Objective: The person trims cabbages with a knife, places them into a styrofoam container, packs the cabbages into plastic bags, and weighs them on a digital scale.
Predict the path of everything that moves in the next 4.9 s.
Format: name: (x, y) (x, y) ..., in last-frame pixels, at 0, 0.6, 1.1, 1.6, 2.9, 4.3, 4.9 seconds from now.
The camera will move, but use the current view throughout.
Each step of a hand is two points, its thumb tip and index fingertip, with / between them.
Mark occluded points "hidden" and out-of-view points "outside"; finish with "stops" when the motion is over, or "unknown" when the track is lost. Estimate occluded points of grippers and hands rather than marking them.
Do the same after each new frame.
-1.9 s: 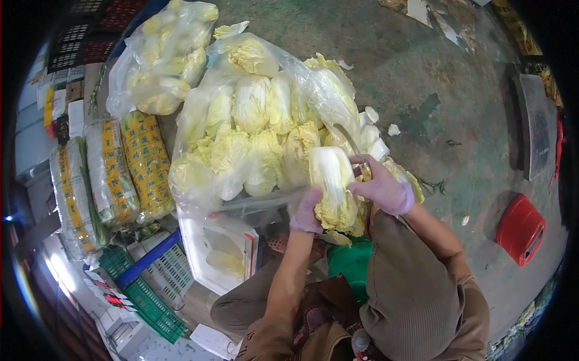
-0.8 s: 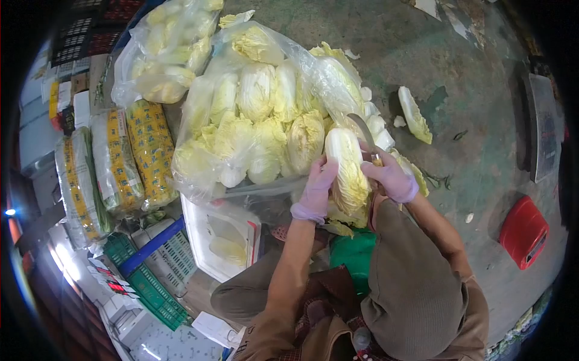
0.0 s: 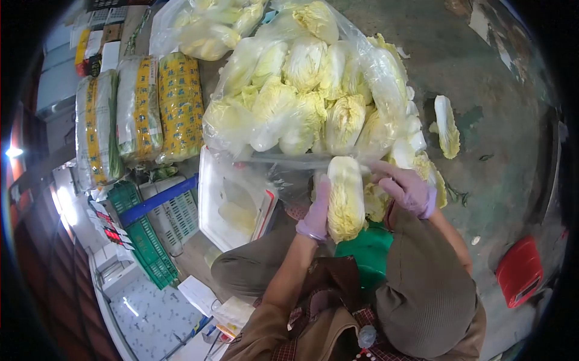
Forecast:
curved knife: (371, 173) (383, 137) (400, 153) (396, 158) (423, 128) (428, 135) (454, 126)
pale yellow napa cabbage: (346, 198) (342, 200) (264, 206) (240, 198) (257, 195) stops
plump white napa cabbage: (306, 63) (306, 63) (306, 63) (306, 63) (391, 152) (400, 166) (385, 183)
left hand: (322, 177)/(351, 175) (318, 178)/(348, 175) (253, 195)/(262, 189) (227, 194)/(224, 201) (413, 175)/(388, 129) (369, 193)/(362, 160) (388, 172)/(389, 158)
right hand: (383, 182)/(377, 163) (391, 154)/(386, 139) (396, 170)/(398, 175) (402, 172)/(402, 167) (411, 159)/(417, 128) (424, 165)/(412, 141) (443, 137)/(444, 137)

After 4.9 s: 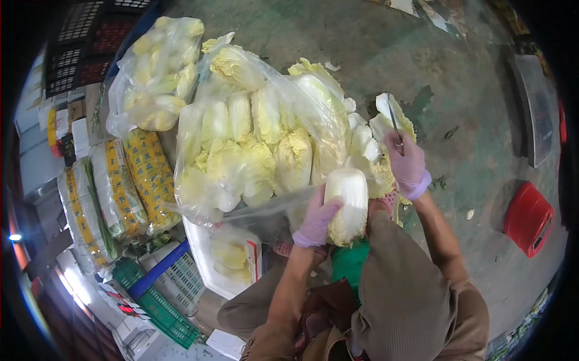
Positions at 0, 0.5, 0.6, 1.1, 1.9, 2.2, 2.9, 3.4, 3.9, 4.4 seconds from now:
curved knife: (395, 126) (371, 162) (364, 169) (365, 179) (343, 170) (343, 167) (343, 170) (361, 195) (340, 213) (363, 168)
plump white napa cabbage: (346, 206) (348, 202) (344, 205) (328, 205) (332, 208) (333, 207) (337, 207) (324, 201) (325, 204) (330, 213)
left hand: (338, 201)/(340, 183) (331, 195)/(343, 182) (326, 196)/(342, 180) (285, 184)/(333, 174) (299, 192)/(322, 179) (300, 190)/(326, 177) (314, 193)/(332, 182) (295, 177)/(320, 170) (294, 179)/(330, 174) (298, 184)/(336, 180)
right hand: (386, 142)/(389, 141) (366, 198)/(363, 178) (364, 198)/(359, 181) (369, 197)/(365, 173) (353, 210)/(350, 184) (352, 206)/(349, 181) (360, 196)/(355, 180) (361, 204)/(360, 192) (355, 216)/(354, 202) (366, 178)/(368, 173)

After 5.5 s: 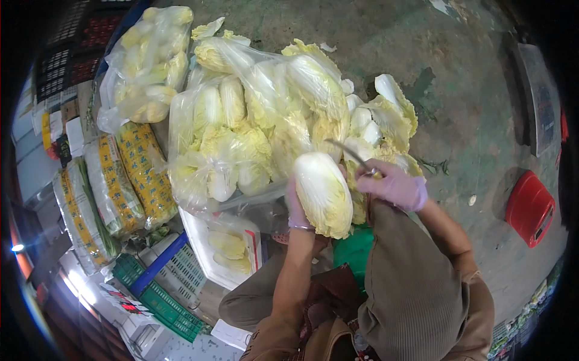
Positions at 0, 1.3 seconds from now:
curved knife: (353, 156) (339, 150)
plump white napa cabbage: (323, 194) (336, 189)
left hand: (287, 171)/(327, 160) (338, 187)/(324, 165)
right hand: (361, 183)/(360, 175) (354, 184)/(349, 155)

